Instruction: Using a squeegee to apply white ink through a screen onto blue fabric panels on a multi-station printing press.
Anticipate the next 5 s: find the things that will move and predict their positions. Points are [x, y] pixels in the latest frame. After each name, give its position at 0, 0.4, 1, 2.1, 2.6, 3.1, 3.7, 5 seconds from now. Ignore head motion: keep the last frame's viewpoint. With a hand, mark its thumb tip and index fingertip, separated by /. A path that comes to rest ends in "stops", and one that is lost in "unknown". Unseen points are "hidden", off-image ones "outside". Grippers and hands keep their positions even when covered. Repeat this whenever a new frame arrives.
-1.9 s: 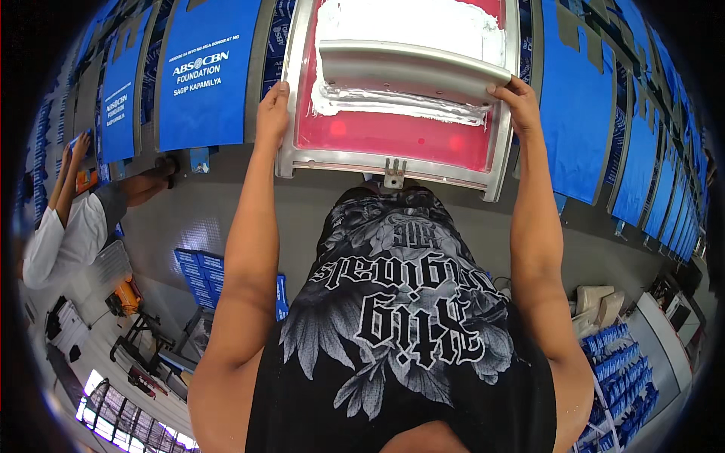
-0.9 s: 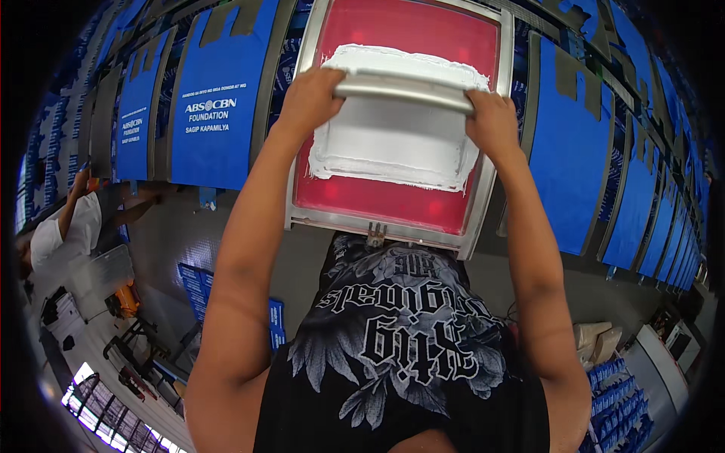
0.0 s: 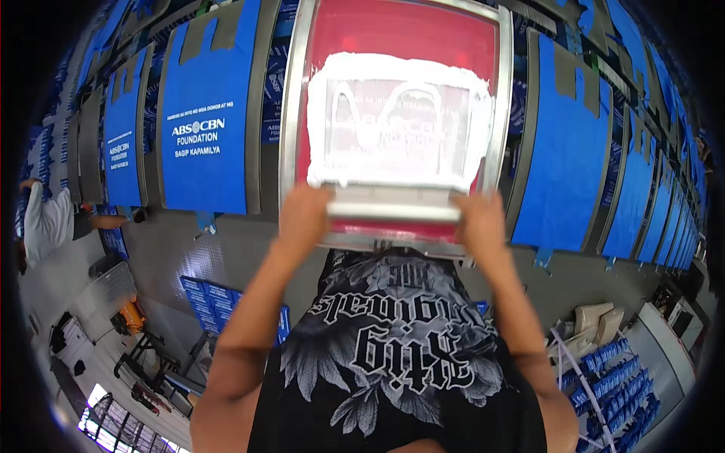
metal-framed red printing screen: [397, 122] [397, 122] [397, 122] [399, 112] [399, 119] [527, 162] [561, 170] [577, 177]
metal squeegee: [393, 205] [402, 92] [404, 68] [386, 217] [391, 150] [531, 195] [561, 184] [563, 188]
left hand: [327, 202]/[335, 182] [336, 106]/[333, 88] [345, 78]/[337, 58] [388, 253]/[383, 268] [279, 182]/[274, 181] [423, 197]/[414, 184] [489, 190]/[472, 179] [524, 195]/[535, 180]
right hand: [466, 210]/[454, 191] [478, 123]/[465, 105] [482, 85]/[465, 67] [434, 230]/[424, 208] [456, 165]/[457, 148] [582, 219]/[581, 203] [602, 202]/[600, 188] [590, 206]/[588, 192]

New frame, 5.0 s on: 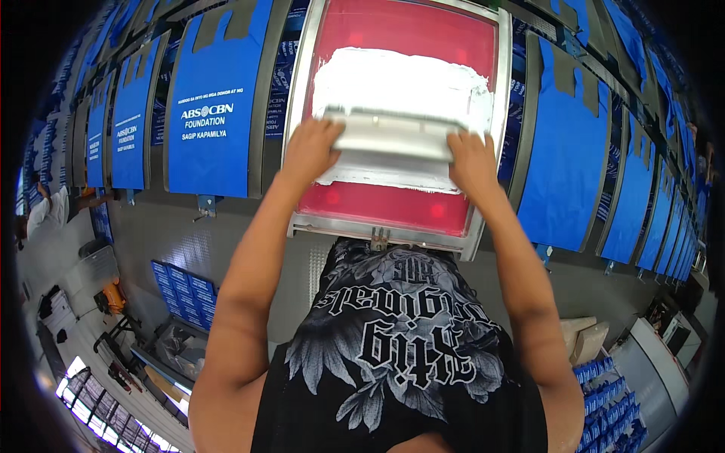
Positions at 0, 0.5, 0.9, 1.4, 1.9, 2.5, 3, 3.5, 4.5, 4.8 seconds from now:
metal-framed red printing screen: [400, 116] [400, 116] [400, 116] [400, 116] [400, 116] [396, 116] [393, 116] [426, 131] [549, 170] [551, 165]
metal squeegee: [395, 136] [410, 78] [402, 106] [400, 136] [410, 47] [384, 135] [384, 169] [427, 155] [561, 186] [558, 188]
left hand: [331, 151]/[338, 131] [350, 89]/[347, 76] [342, 113]/[343, 100] [340, 140]/[343, 125] [358, 174]/[338, 168] [388, 252]/[384, 270] [376, 241]/[362, 254] [293, 164]/[289, 155] [488, 179]/[471, 166] [489, 179]/[472, 166]
right hand: [464, 160]/[453, 140] [476, 113]/[466, 97] [471, 132]/[460, 112] [468, 160]/[459, 139] [484, 67]/[472, 49] [449, 156]/[430, 129] [460, 187]/[464, 168] [497, 178]/[496, 166] [599, 208]/[597, 195] [597, 207]/[596, 194]

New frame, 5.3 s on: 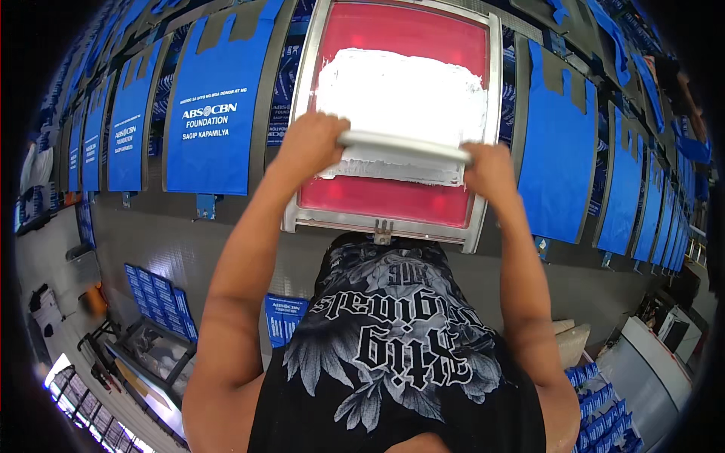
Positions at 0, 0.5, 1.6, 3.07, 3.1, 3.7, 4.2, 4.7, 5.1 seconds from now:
metal-framed red printing screen: [399, 117] [399, 117] [399, 117] [399, 110] [400, 108] [420, 120] [546, 161] [543, 161] [550, 162]
metal squeegee: [403, 149] [392, 199] [397, 187] [390, 183] [393, 176] [426, 141] [555, 184] [550, 171] [547, 191]
left hand: [336, 143]/[340, 128] [330, 203]/[336, 182] [335, 173]/[343, 162] [389, 236]/[380, 253] [387, 236]/[377, 252] [309, 158]/[302, 149] [485, 183]/[467, 171] [486, 168]/[468, 157] [514, 191]/[502, 166]
right hand: [473, 166]/[463, 148] [460, 210]/[448, 191] [466, 192]/[453, 173] [444, 201]/[436, 180] [451, 195]/[443, 173] [501, 156]/[500, 146] [594, 204]/[592, 192] [588, 192]/[586, 181] [587, 212]/[585, 198]

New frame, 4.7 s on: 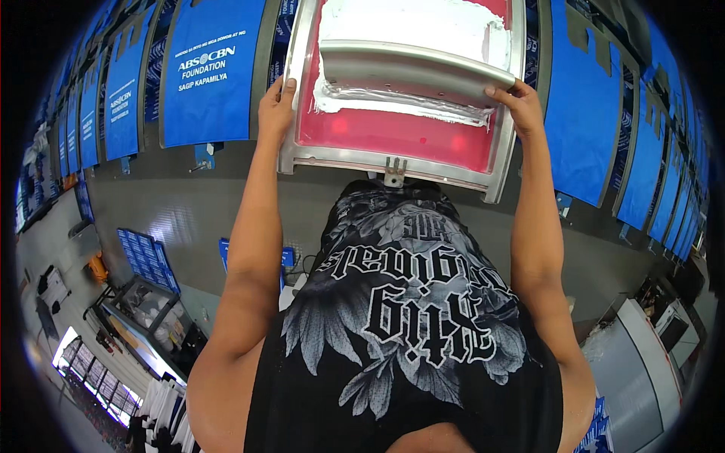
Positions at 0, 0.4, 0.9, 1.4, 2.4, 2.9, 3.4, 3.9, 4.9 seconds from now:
metal-framed red printing screen: [409, 59] [408, 56] [412, 54] [412, 54] [412, 54] [412, 54] [412, 50] [411, 55] [566, 119]
metal squeegee: [415, 68] [415, 94] [412, 23] [418, 47] [414, 73] outside [416, 15] [405, 104] [579, 144]
left hand: [294, 79]/[291, 75] [317, 94]/[293, 71] [348, 34]/[355, 15] [350, 52]/[352, 38] [347, 74]/[354, 59] [366, 115]/[349, 117] [404, 193]/[398, 211] [392, 181]/[377, 194] [509, 126]/[492, 113]
right hand: [488, 90]/[491, 79] [492, 120]/[490, 101] [487, 56]/[479, 43] [491, 72]/[479, 53] [489, 101]/[478, 81] [496, 19]/[484, 4] [480, 42]/[460, 23] [479, 127]/[483, 109] [616, 169]/[614, 159]

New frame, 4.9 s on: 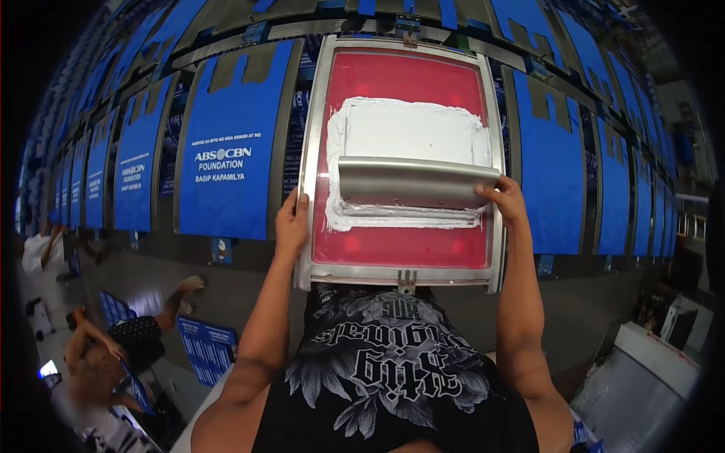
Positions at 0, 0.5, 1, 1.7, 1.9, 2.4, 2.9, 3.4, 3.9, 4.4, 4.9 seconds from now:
metal squeegee: [417, 182] [415, 168] [416, 180] [411, 154] [416, 227] [417, 207] [416, 204] [415, 107] [407, 91] [413, 228] [417, 181]
left hand: [304, 194]/[301, 187] [308, 179]/[303, 174] [312, 183]/[302, 174] [360, 161]/[366, 141] [354, 234]/[361, 213] [350, 207]/[355, 188] [350, 205]/[354, 186] [368, 105]/[358, 88] [407, 283]/[402, 297] [412, 276]/[407, 292] [346, 235]/[338, 234]
right hand: [477, 190]/[478, 180] [476, 179]/[476, 169] [476, 190]/[477, 176] [471, 165]/[461, 151] [481, 233]/[469, 215] [482, 208]/[469, 192] [484, 210]/[470, 193] [477, 116]/[462, 105] [455, 98]/[441, 83] [454, 235]/[444, 221] [478, 193]/[476, 181]

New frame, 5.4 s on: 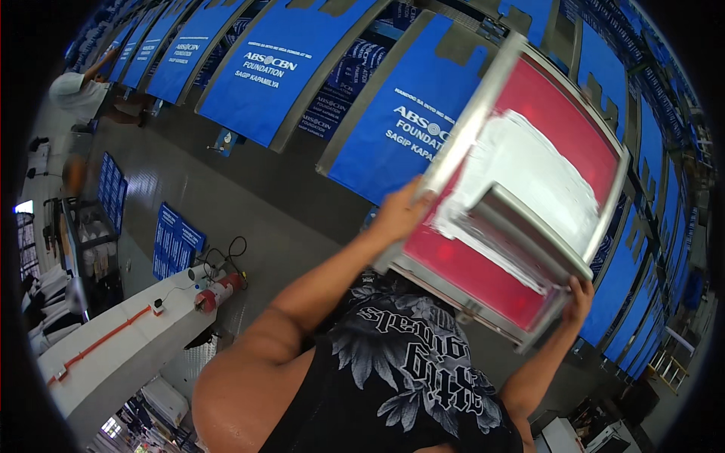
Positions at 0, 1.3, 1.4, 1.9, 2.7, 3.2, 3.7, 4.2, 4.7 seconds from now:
metal-framed red printing screen: [517, 198] [436, 140] [436, 139] [429, 144] [437, 132] stops
metal squeegee: [530, 234] [439, 155] [439, 154] [432, 156] [444, 118] [446, 118] [447, 116] [438, 140] [467, 84]
left hand: [430, 193]/[419, 176] [324, 123]/[327, 123] [325, 122]/[326, 120] [327, 119]/[327, 118] [387, 104]/[399, 90] [394, 99]/[399, 91] [394, 101]/[400, 92] [384, 122]/[393, 109] [383, 168]/[367, 161]
right hand: [571, 277]/[575, 266] [499, 193]/[502, 184] [500, 192]/[504, 184] [494, 191]/[499, 183] [491, 163]/[490, 145] [500, 158]/[497, 141] [501, 164]/[496, 146] [491, 189]/[488, 167] [521, 122]/[518, 108]

